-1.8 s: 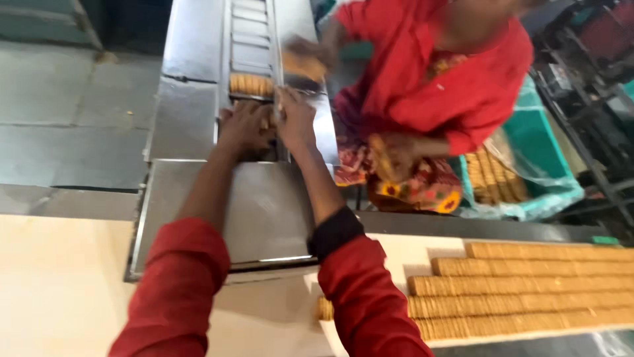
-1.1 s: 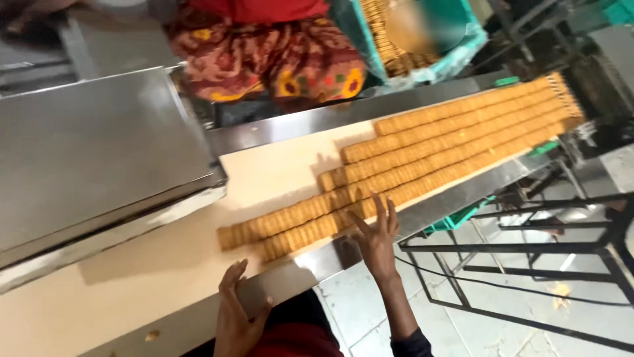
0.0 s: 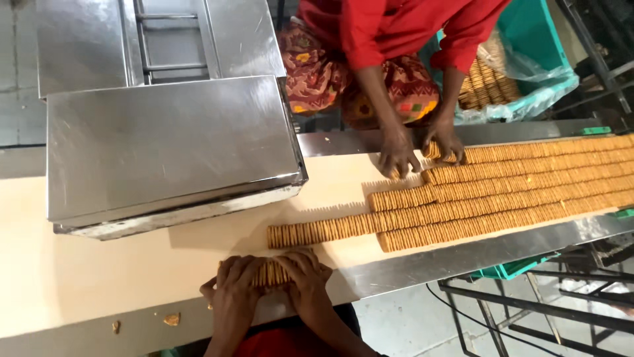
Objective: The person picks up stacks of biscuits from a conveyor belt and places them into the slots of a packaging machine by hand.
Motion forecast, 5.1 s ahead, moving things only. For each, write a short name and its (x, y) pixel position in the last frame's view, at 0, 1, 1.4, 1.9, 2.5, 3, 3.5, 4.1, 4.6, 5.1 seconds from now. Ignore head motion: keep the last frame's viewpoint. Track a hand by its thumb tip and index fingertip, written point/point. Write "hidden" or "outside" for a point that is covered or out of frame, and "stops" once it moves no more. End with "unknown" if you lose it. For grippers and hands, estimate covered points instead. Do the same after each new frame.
stack of biscuits: (248, 273) (176, 35) outside hidden hidden hidden hidden hidden hidden hidden
stack of biscuits: (288, 269) outside hidden hidden hidden hidden hidden hidden hidden hidden
stack of biscuits: (291, 235) (291, 235) (291, 235) (291, 235) (219, 256) (173, 249) (148, 56) outside hidden hidden
stack of biscuits: (335, 229) (335, 229) (335, 229) (304, 227) (261, 245) (270, 221) outside outside hidden hidden
stack of biscuits: hidden hidden hidden hidden hidden hidden hidden hidden (354, 243) (341, 245)
stack of biscuits: hidden hidden hidden hidden hidden hidden hidden hidden (398, 237) (379, 238)
left hand: (263, 286)/(258, 257) (196, 55)/(182, 15) (216, 138)/(197, 106) (221, 258)/(217, 239) (228, 278)/(220, 239) (195, 251)/(186, 225) (187, 77)/(160, 49) outside (226, 264)/(226, 243) (320, 266)/(319, 241)
right hand: (287, 283)/(277, 256) outside (295, 142)/(288, 128) (322, 240)/(319, 215) (274, 257)/(273, 224) (261, 230)/(257, 194) (168, 20)/outside (212, 24)/(214, 19) (330, 275)/(330, 258) (401, 246)/(397, 221)

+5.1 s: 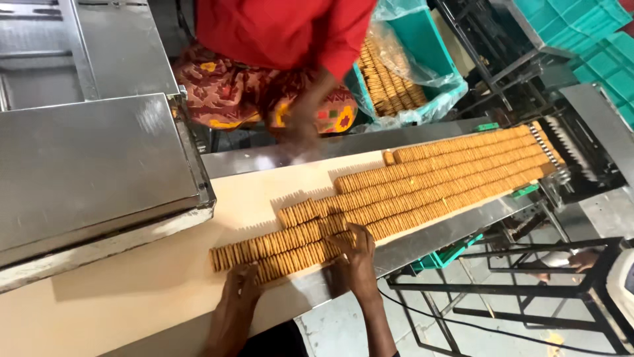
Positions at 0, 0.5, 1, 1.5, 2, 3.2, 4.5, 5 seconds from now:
stack of biscuits: (272, 268) (196, 304) (175, 314) (8, 120) (53, 73) hidden hidden hidden
stack of biscuits: (314, 254) (247, 292) (240, 296) (85, 57) (48, 26) hidden hidden hidden
stack of biscuits: (233, 256) (233, 256) (233, 256) (233, 256) (233, 256) (200, 270) (34, 163) (50, 91)
stack of biscuits: (276, 243) (276, 243) (276, 243) hidden hidden (234, 263) (14, 83) outside
left hand: (258, 293)/(256, 266) (210, 324)/(188, 293) (200, 319)/(191, 291) (79, 135)/(41, 96) (99, 101)/(65, 51) (171, 295)/(164, 264) (82, 175)/(42, 137) (96, 112)/(72, 70)
right hand: (341, 259)/(332, 235) (267, 302)/(262, 273) (235, 308)/(229, 275) (71, 89)/(50, 55) (116, 36)/(103, 18) (267, 269)/(260, 239) (95, 111)/(69, 69) (103, 44)/(85, 23)

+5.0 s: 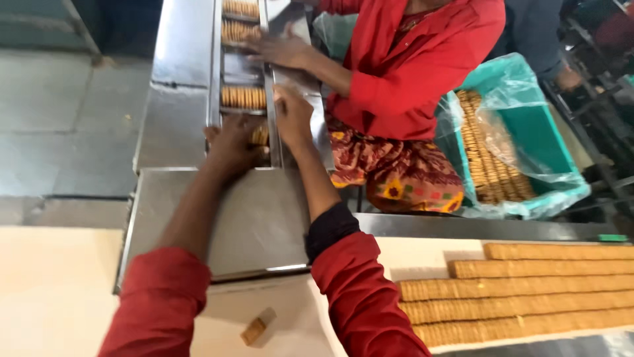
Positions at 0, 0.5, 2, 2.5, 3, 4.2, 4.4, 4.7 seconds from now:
stack of biscuits: (248, 136) (257, 97) hidden hidden hidden hidden hidden hidden
stack of biscuits: hidden (411, 329) (297, 341) (233, 207) (261, 126) hidden hidden hidden
stack of biscuits: hidden (457, 326) (330, 344) (293, 161) (257, 97) hidden hidden hidden
stack of biscuits: hidden hidden (333, 309) (333, 309) (333, 309) (297, 303) (291, 307) (265, 307)
stack of biscuits: hidden hidden (393, 315) hidden hidden (350, 310) (345, 315) (309, 318)
left hand: (268, 156)/(265, 124) (271, 298)/(271, 282) (299, 356)/(301, 325) (265, 218)/(258, 187) (264, 140)/(269, 115) (290, 324)/(294, 291) (287, 328)/(289, 293) (278, 331)/(280, 296)
right hand: (281, 106)/(276, 91) (347, 283)/(344, 269) outside/(314, 325) (288, 182)/(280, 152) (281, 93)/(279, 70) (358, 327)/(363, 297) (350, 318)/(361, 292) (303, 333)/(306, 300)

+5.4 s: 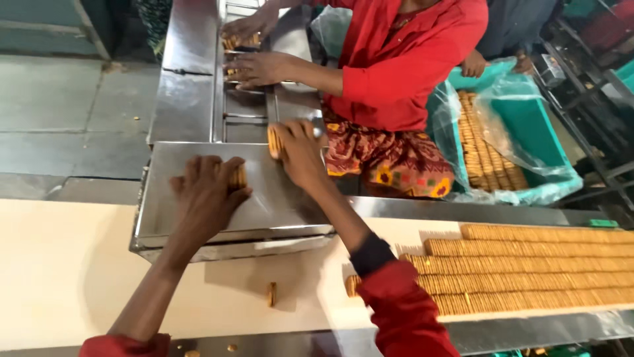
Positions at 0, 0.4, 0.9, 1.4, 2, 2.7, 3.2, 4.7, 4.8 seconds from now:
stack of biscuits: (224, 176) (223, 124) (247, 93) hidden hidden hidden hidden hidden hidden
stack of biscuits: (287, 141) (251, 96) (246, 61) hidden hidden hidden hidden hidden hidden
stack of biscuits: hidden hidden (409, 280) (409, 280) (422, 295) (345, 295) (302, 301) (243, 78) (243, 78)
stack of biscuits: hidden hidden (447, 277) (447, 277) (431, 296) (371, 303) (341, 305) (245, 34) hidden
left hand: (249, 194)/(239, 164) (245, 126)/(233, 114) (217, 81)/(208, 65) (266, 295)/(266, 278) (356, 319)/(353, 290) (315, 331)/(308, 294) (306, 328)/(308, 297) (217, 88)/(205, 66) (237, 156)/(231, 136)
right hand: (281, 155)/(273, 127) (243, 108)/(243, 80) (281, 105)/(280, 91) (334, 330)/(330, 321) (424, 314)/(422, 289) (361, 328)/(367, 298) (324, 329)/(324, 298) (282, 123)/(283, 106) (312, 181)/(311, 167)

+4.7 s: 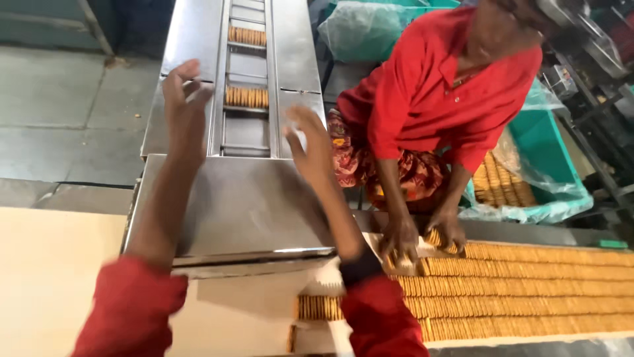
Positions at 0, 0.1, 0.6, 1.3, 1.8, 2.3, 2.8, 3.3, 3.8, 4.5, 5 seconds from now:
stack of biscuits: (319, 307) (319, 307) (319, 307) (273, 316) (253, 272) (238, 120) (249, 74) hidden hidden hidden hidden
stack of biscuits: hidden hidden (357, 310) (317, 316) (324, 249) (251, 78) (244, 39) hidden hidden hidden hidden
small yellow food piece: hidden hidden hidden hidden hidden hidden hidden hidden hidden (199, 64) (309, 336)
left hand: (216, 97)/(203, 72) (238, 176)/(232, 154) (273, 330)/(277, 313) (284, 332)/(284, 298) (263, 276)/(263, 253) (258, 134)/(249, 118) (235, 121)/(225, 97) (214, 199)/(204, 176) (160, 191)/(140, 172) (159, 194)/(132, 174) (163, 197)/(139, 184)
right hand: (287, 135)/(289, 117) (320, 201)/(319, 187) (368, 326)/(367, 310) (315, 335)/(322, 299) (314, 261)/(307, 227) (243, 88)/(238, 65) (271, 128)/(273, 115) (261, 210)/(250, 187) (242, 44)/(189, 13) (244, 50)/(207, 6) (342, 286)/(300, 255)

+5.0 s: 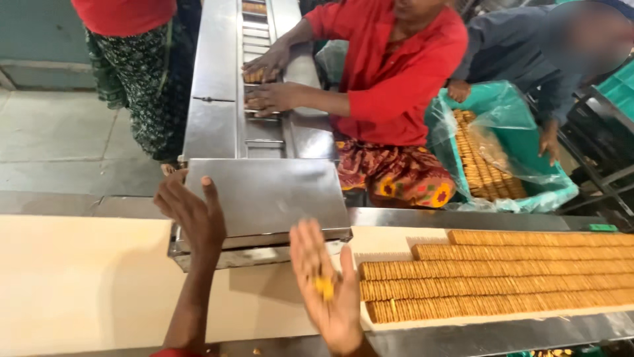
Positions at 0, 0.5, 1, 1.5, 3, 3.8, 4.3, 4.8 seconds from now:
small yellow food piece: (324, 288) outside hidden hidden hidden hidden hidden hidden
stack of biscuits: hidden hidden hidden (379, 291) (298, 322) (246, 165) (260, 119) hidden
stack of biscuits: hidden hidden hidden (419, 285) (335, 314) (259, 116) (258, 92) hidden
left hand: (207, 178)/(186, 174) (204, 192)/(175, 193) (212, 214)/(185, 214) (324, 314)/(310, 296) (317, 344)/(311, 311) (265, 180)/(253, 157) (257, 117)/(247, 99) (320, 317)/(318, 299)
right hand: (347, 245)/(311, 223) (412, 294)/(339, 286) (531, 342)/(476, 308) (396, 319)/(398, 298) (331, 336)/(330, 309) (251, 130)/(248, 109) (290, 114)/(285, 103) (355, 280)/(354, 263)

